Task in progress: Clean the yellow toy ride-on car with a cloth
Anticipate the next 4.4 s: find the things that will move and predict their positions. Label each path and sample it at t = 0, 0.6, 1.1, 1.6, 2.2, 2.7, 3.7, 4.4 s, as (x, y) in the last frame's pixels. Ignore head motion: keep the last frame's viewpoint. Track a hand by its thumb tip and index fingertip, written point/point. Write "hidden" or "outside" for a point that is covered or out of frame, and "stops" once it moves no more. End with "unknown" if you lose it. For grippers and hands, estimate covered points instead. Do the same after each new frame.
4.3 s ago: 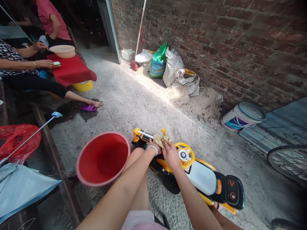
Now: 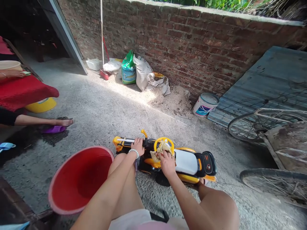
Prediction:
yellow toy ride-on car: (169, 161) (163, 159) (167, 159) (163, 162) (165, 167) (166, 168) (166, 166) (165, 165)
yellowish patterned cloth: (161, 150) (178, 158) (210, 162) (211, 174) (211, 185) (162, 145) (162, 151) (157, 151)
left hand: (142, 148)/(143, 140) (141, 149)/(143, 140) (152, 156)/(149, 147) (154, 152)/(154, 150) (158, 154)/(156, 153) (156, 156)/(155, 157) (155, 153)/(155, 151) (136, 144)/(135, 139)
right hand: (162, 160)/(158, 154) (185, 164)/(181, 156) (208, 165)/(213, 165) (208, 179)/(212, 181) (208, 192)/(211, 194) (166, 151)/(167, 144) (167, 163)/(165, 156) (159, 160)/(154, 152)

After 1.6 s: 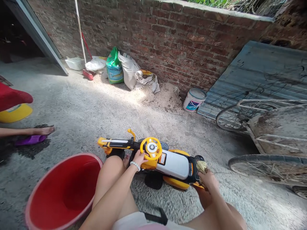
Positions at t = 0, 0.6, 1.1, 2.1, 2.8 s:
yellow toy ride-on car: (156, 161) (157, 166) (158, 167) (158, 165) (157, 164)
yellowish patterned cloth: (202, 167) (202, 177) (153, 144) (154, 151) (148, 151)
left hand: (145, 152)/(145, 150) (149, 153)/(147, 153) (148, 156)/(147, 157) (146, 153)/(146, 151) (126, 147)/(124, 142)
right hand: (200, 172)/(204, 173) (200, 185)/(203, 186) (157, 150)/(158, 143) (159, 162)/(156, 155) (150, 160)/(145, 152)

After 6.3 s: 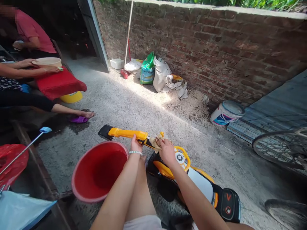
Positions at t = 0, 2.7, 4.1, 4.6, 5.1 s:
yellowish patterned cloth: (158, 142) (187, 158) (185, 175) (181, 149) (191, 170)
left hand: (135, 134)/(139, 131) (173, 161)/(171, 158) (170, 158)/(169, 158) stops
right hand: (161, 148)/(157, 140) (187, 161)/(186, 157) (187, 168)/(186, 166) (185, 153)/(184, 148) (189, 165)/(190, 164)

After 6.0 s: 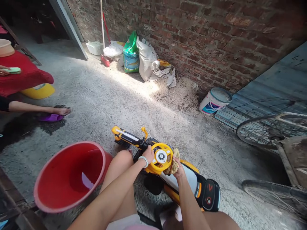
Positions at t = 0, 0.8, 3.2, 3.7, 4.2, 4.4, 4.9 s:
yellowish patterned cloth: (175, 162) (177, 145) (163, 173) (168, 170) (158, 182) (168, 171) (163, 159)
left hand: (152, 150)/(153, 150) (154, 158)/(154, 157) (151, 151)/(151, 151) (150, 153)/(151, 154) (148, 158)/(148, 147) (147, 166)/(152, 151) (144, 167)/(152, 152)
right hand: (172, 156)/(170, 155) (170, 149)/(172, 148) (164, 165)/(166, 163) (165, 163)/(168, 161) (155, 176)/(157, 173) (165, 173)/(166, 164) (160, 174)/(159, 162)

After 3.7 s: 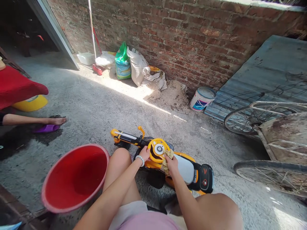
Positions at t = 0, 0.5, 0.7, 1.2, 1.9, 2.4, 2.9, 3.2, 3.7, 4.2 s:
yellowish patterned cloth: (167, 161) (160, 171) (167, 159) (162, 152) (157, 145) (161, 157) (179, 171) (161, 149) (210, 175) (199, 164)
left hand: (150, 148)/(151, 150) (149, 153)/(147, 144) (148, 159)/(151, 146) (146, 161)/(151, 147) (147, 161)/(151, 147) (148, 164)/(151, 147) (151, 159)/(152, 147) (154, 162)/(157, 149) (153, 162)/(157, 147) (151, 163)/(157, 148)
right hand: (164, 154)/(166, 153) (156, 166)/(158, 164) (164, 162)/(165, 154) (161, 164)/(159, 155) (156, 157)/(153, 146) (160, 170)/(155, 158) (179, 168)/(177, 162) (159, 160)/(162, 149) (211, 189)/(210, 175) (202, 166)/(201, 163)

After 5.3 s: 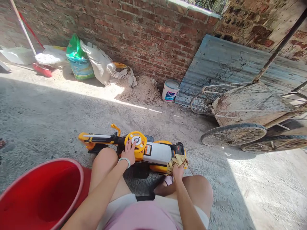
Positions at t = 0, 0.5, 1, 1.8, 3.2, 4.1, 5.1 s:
yellowish patterned cloth: hidden (178, 160) (171, 154) (162, 146) (157, 153) (165, 151) (162, 144)
left hand: (133, 156)/(135, 141) (132, 157)/(135, 142) (135, 156)/(135, 143) (135, 151)/(136, 140) (156, 121)/(160, 112) (133, 150)/(135, 141) (133, 149)/(134, 139)

